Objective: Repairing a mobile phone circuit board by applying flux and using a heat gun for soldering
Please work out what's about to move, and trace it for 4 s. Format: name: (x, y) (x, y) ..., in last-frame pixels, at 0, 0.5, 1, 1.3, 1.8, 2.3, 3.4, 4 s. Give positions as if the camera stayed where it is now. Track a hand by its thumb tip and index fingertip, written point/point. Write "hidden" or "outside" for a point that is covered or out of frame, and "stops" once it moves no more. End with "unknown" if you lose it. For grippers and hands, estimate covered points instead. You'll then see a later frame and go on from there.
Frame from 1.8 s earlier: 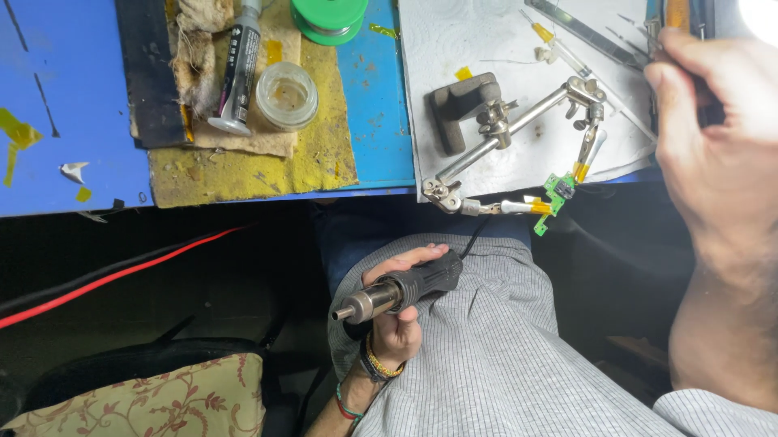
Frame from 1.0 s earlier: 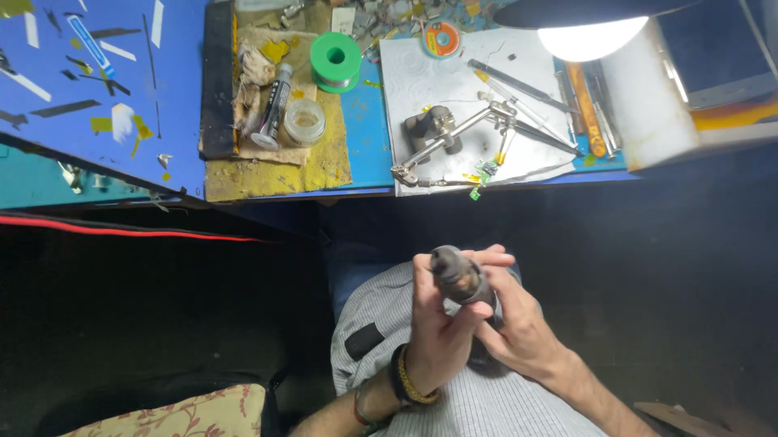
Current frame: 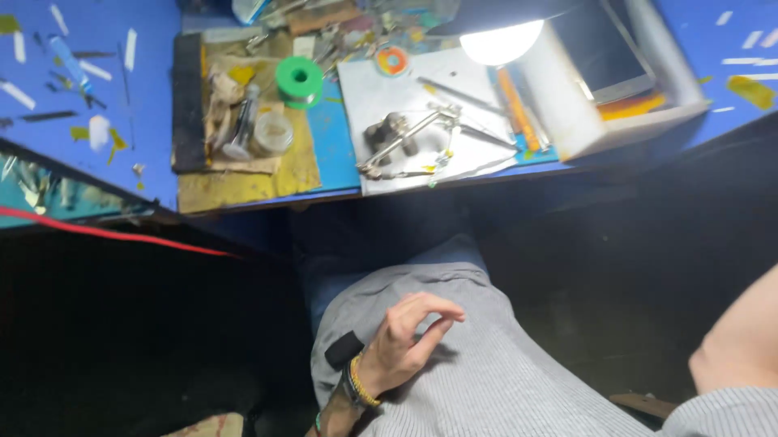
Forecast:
left hand: (452, 320)/(460, 317) (406, 274)/(417, 263) (388, 187)/(389, 182) (400, 176)/(404, 171) (393, 173)/(400, 172) (387, 171)/(398, 168) (385, 170)/(394, 168) (396, 160)/(391, 172)

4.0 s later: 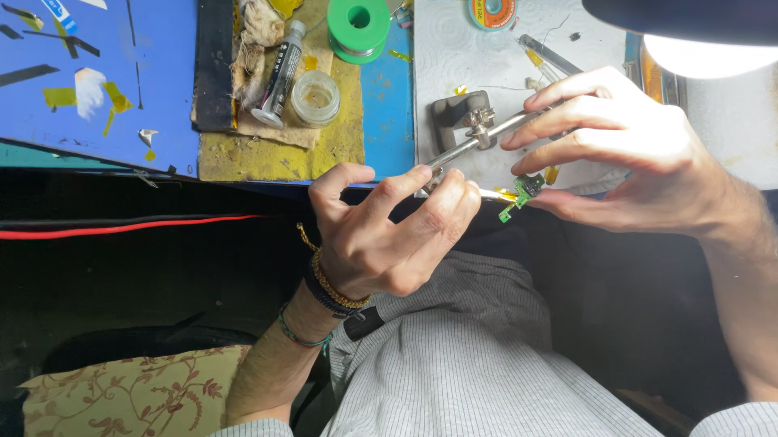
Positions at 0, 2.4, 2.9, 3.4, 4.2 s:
metal helping-hands clamp stand: (481, 136) hidden hidden hidden outside
small green circuit board: (523, 194) (558, 165) (505, 143) (491, 139) (491, 139)
microscope with round lamp: (700, 24) (700, 24) (700, 24) (700, 24) outside
right hand: (526, 194)/(522, 166) (558, 170)/(572, 147) (510, 141)/(516, 121) (572, 126)/(555, 102) outside

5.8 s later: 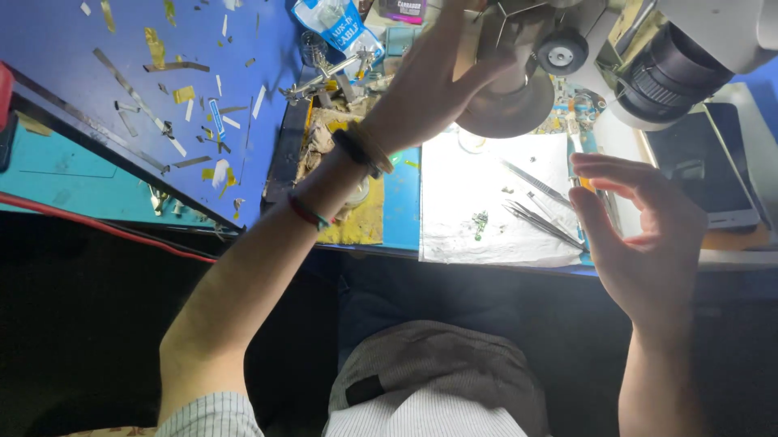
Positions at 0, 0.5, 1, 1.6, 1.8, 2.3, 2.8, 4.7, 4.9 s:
left hand: (512, 56)/outside (521, 81)/(504, 56) (490, 100)/(477, 111) (485, 71)/(458, 12) (457, 74)/(452, 28) (462, 75)/(451, 34) (476, 79)/(452, 36) unknown

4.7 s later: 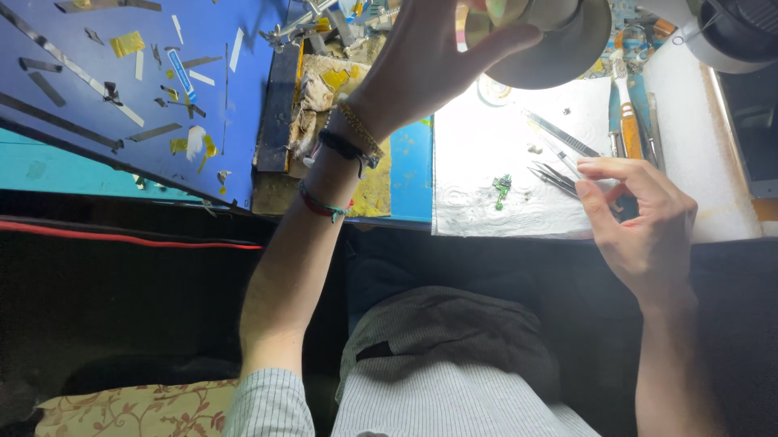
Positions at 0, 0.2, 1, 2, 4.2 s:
right hand: (582, 182)/(583, 173) (589, 179)/(588, 170) (548, 168)/(560, 157) (562, 173)/(571, 165) (487, 172)/(473, 176)

